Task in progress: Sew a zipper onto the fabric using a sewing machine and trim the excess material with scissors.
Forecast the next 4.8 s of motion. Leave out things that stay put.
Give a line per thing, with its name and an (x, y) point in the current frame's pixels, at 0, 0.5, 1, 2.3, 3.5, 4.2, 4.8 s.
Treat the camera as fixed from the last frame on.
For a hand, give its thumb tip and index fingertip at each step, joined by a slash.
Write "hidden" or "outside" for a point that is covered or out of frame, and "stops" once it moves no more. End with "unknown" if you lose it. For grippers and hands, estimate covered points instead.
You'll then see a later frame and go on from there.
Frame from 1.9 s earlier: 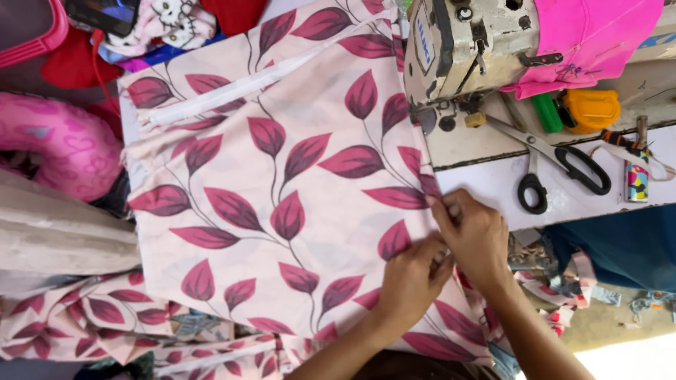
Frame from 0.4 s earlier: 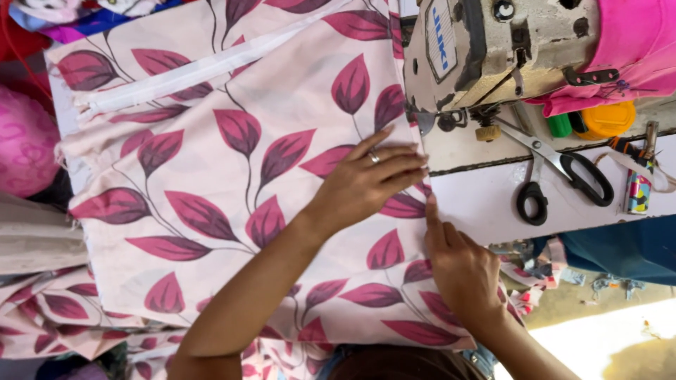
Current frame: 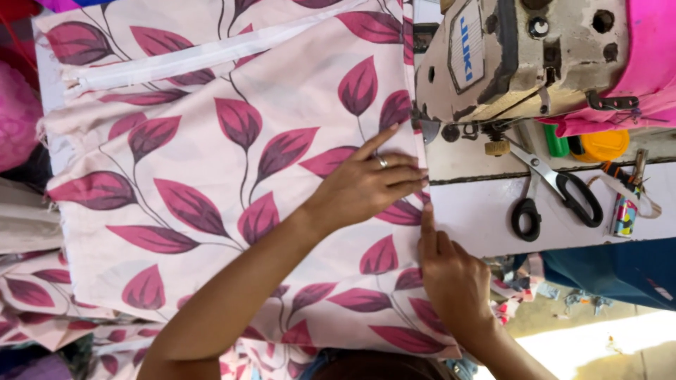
pink leaf-print fabric with white zipper: (257, 188) (256, 192) (269, 197) (274, 166) (262, 183) (260, 204) (258, 185)
left hand: (408, 181)/(426, 186) (403, 179)/(424, 181) (422, 178)/(430, 183) (413, 186)/(430, 165) (399, 187)/(420, 170) (212, 242)/(152, 211) (461, 297)/(441, 304)
right hand: (426, 235)/(427, 208) (424, 231)/(426, 202) (439, 235)/(433, 202) (443, 218)/(440, 191) (432, 212)/(428, 180) (457, 289)/(461, 287) (458, 332)/(461, 300)

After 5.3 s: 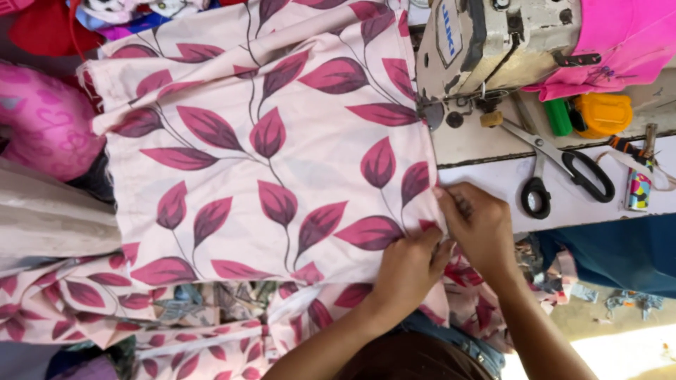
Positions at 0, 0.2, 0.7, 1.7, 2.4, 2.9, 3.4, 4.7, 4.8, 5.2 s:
pink leaf-print fabric with white zipper: (270, 148) (271, 145) (281, 134) (276, 134) (274, 130) (277, 131) (282, 131) (283, 171) stops
left hand: (449, 244)/(437, 249) (446, 251)/(439, 247) (430, 152)/(432, 148) (422, 149)/(430, 143) (421, 140)/(426, 138) (425, 138)/(425, 139) (423, 130)/(426, 133) (393, 174)/(411, 150) (397, 195)/(405, 160) (383, 202)/(385, 166)
right hand: (441, 195)/(445, 201) (432, 194)/(443, 201) (443, 195)/(452, 189) (445, 197)/(438, 175) (440, 198)/(433, 168) (444, 197)/(435, 167) (443, 189)/(435, 160) (456, 211)/(460, 186) (467, 224)/(470, 202) (476, 268)/(486, 252)

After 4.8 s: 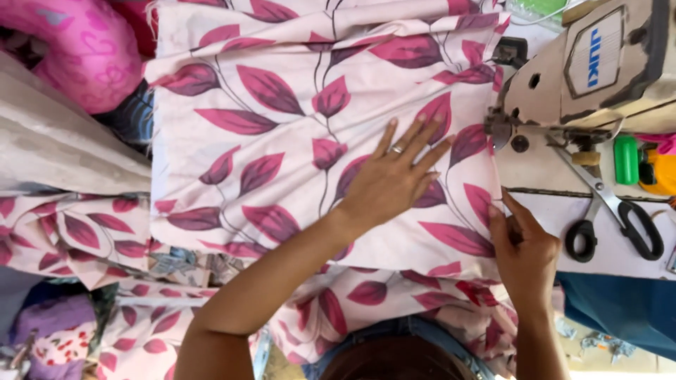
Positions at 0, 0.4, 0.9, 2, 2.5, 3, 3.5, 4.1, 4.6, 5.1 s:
pink leaf-print fabric with white zipper: (330, 125) (332, 124) (324, 126) (332, 120) (336, 121) (341, 118) (327, 112) (319, 107) (351, 103) (363, 106)
left hand: (435, 173)/(453, 139) (421, 176)/(434, 140) (462, 209)/(481, 197) (479, 279)/(477, 275) (482, 281)/(485, 281) (476, 284)/(516, 274) (469, 276)/(510, 262) (473, 271)/(471, 275) (420, 173)/(396, 119) (484, 206)/(485, 196)
right hand: (496, 214)/(503, 195) (494, 258)/(506, 246) (495, 283)/(499, 281) (464, 291)/(457, 294) (476, 297)/(479, 294) (482, 296)/(478, 294) (472, 289)/(464, 285) (473, 278)/(480, 279) (491, 280)/(481, 277) (487, 267)/(482, 269)

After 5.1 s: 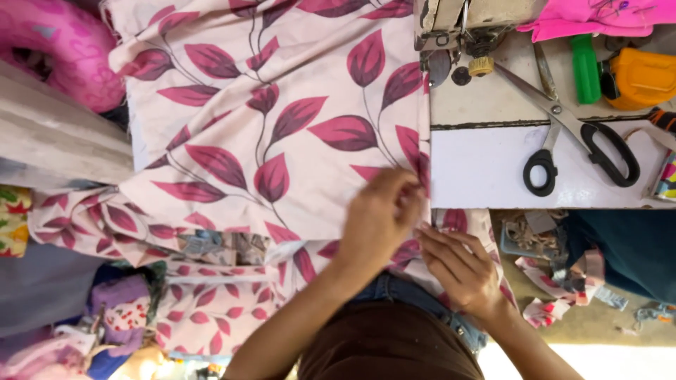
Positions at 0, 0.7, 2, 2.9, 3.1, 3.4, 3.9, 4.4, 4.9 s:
left hand: (412, 188)/(410, 178) (436, 150)/(432, 147) (436, 169)/(428, 153) (436, 175)/(429, 157) (435, 179)/(427, 155) (437, 202)/(429, 178) (416, 203)/(421, 196) (431, 207)/(433, 196) (437, 191)/(429, 167)
right hand: (419, 251)/(419, 253) (425, 252)/(424, 252) (440, 236)/(436, 245) (441, 234)/(433, 241) (444, 233)/(438, 240) (441, 234)/(437, 241) (440, 235)/(436, 241) (443, 236)/(440, 243) (445, 238)/(438, 243)

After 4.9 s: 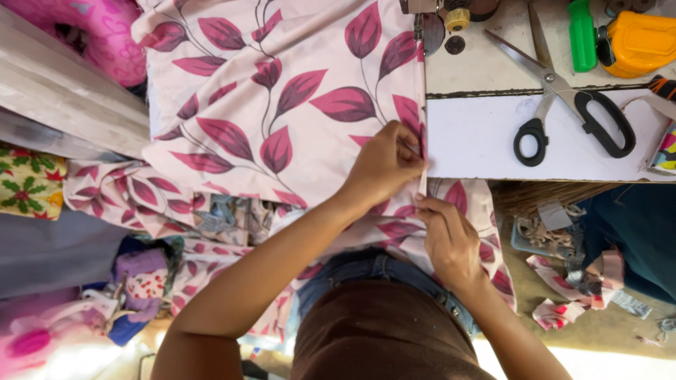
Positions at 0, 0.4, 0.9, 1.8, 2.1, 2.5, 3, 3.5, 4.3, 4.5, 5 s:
pink leaf-print fabric with white zipper: (272, 77) (273, 77) (280, 76) (303, 53) (308, 52) (313, 53) (320, 54) (324, 57) (323, 60) stops
left hand: (424, 168)/(418, 145) (427, 163)/(422, 132) (433, 161)/(436, 146) (446, 117)/(448, 113) (433, 126)/(455, 111) (434, 126)/(451, 113) (439, 122)/(456, 113) (443, 114)/(463, 103) (438, 110)/(465, 109) (437, 114)/(463, 109) (428, 105)/(463, 106)
right hand: (422, 209)/(419, 215) (426, 209)/(423, 216) (439, 208)/(440, 225) (451, 216)/(443, 227) (449, 220)/(446, 231) (445, 218)/(447, 234) (449, 216)/(452, 237) (454, 212)/(457, 231) (457, 202)/(462, 222) (457, 198)/(460, 222) (459, 194)/(463, 223)

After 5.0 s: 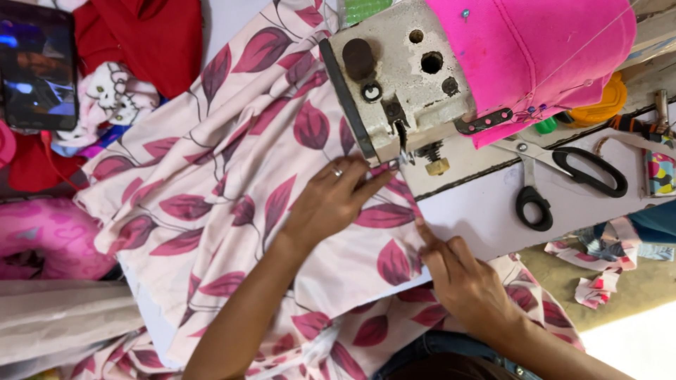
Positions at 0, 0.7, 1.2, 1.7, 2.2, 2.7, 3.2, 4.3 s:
pink leaf-print fabric with white zipper: (245, 185) (250, 183) (247, 181) (228, 203) (233, 204) (226, 203) stops
left hand: (360, 175)/(391, 167) (375, 175)/(376, 182) (366, 163)/(362, 168) (355, 153)/(362, 147) (387, 200)/(397, 184) (377, 206)/(391, 191) (375, 202)/(388, 187) (369, 186)/(391, 184)
right hand: (425, 249)/(442, 276) (427, 239)/(439, 260) (428, 227)/(433, 239) (416, 216)/(422, 221) (403, 211)/(407, 215) (387, 229)/(397, 212) (394, 225)/(399, 211) (403, 217)/(397, 190)

